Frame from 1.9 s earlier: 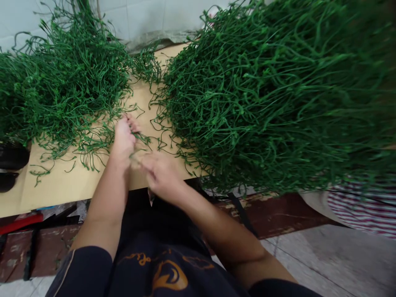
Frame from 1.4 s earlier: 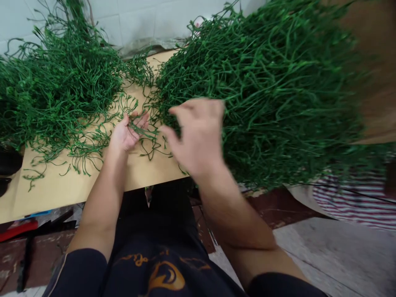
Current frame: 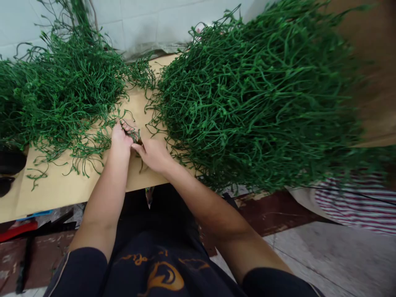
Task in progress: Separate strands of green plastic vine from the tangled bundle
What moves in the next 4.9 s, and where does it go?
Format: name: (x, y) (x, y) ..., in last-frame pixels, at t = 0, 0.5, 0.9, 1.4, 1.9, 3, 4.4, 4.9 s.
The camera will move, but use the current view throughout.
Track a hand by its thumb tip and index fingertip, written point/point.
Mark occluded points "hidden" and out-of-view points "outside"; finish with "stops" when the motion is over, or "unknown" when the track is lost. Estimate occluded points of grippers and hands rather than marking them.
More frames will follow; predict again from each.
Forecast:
small bunch of green plastic vine strands: (131, 134) (122, 130) (140, 130) (142, 134) (153, 141) (148, 131) (154, 130) (158, 128)
left hand: (122, 119)/(122, 126) (111, 114)/(114, 124) (135, 111)/(139, 124) (129, 117)/(136, 121) (161, 122)/(168, 132) (152, 117)/(153, 126) (162, 125)/(158, 134) (172, 119)/(159, 136)
right hand: (135, 143)/(139, 146) (180, 127)/(184, 137) (168, 117)/(183, 101) (148, 152)/(145, 160) (221, 85)/(231, 58) (154, 135)/(158, 145) (163, 129)/(169, 143) (180, 97)/(181, 119)

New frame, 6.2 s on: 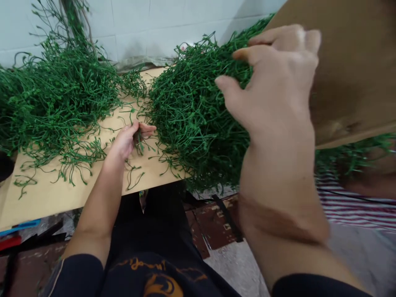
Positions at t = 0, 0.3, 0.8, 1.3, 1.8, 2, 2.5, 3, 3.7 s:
small bunch of green plastic vine strands: (138, 137) (140, 137) (140, 139) (144, 136) (147, 134) (138, 127) (149, 135) (151, 138) (157, 146)
green plastic vine strand: hidden hidden hidden hidden (153, 138) (149, 146) hidden hidden hidden
green plastic vine strand: hidden hidden hidden hidden hidden hidden (162, 124) (186, 123) (264, 36)
left hand: (137, 117)/(144, 128) (141, 116)/(151, 124) (143, 117)/(144, 131) (145, 121)/(152, 126) (150, 123)/(149, 134) (137, 118)/(137, 129) (152, 119)/(153, 130) (164, 132)/(156, 142) (169, 141)/(159, 150)
right hand: (215, 78)/(221, 82) (144, 136)/(149, 136) (145, 142)/(146, 148) (142, 136)/(147, 133) (152, 140)/(153, 146) (155, 147)/(161, 157) (168, 124)/(170, 136) (175, 113)/(172, 127) (198, 60)/(184, 93)

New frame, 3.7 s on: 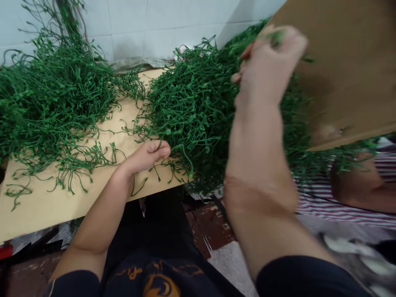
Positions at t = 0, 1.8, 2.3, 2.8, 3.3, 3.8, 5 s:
small bunch of green plastic vine strands: (160, 149) (137, 136) (138, 139) (131, 137) (125, 129) (133, 138) (151, 133)
left hand: (172, 144)/(163, 154) (136, 119)/(141, 128) (140, 127)/(141, 133) (135, 126)/(138, 133) (164, 160)/(164, 157) (140, 143)/(136, 125) (141, 146)/(140, 157)
right hand: (206, 61)/(187, 95) (155, 135)/(156, 148) (151, 139)/(146, 147) (197, 99)/(199, 93) (142, 136)/(141, 137) (146, 128)/(140, 129) (174, 76)/(151, 101)

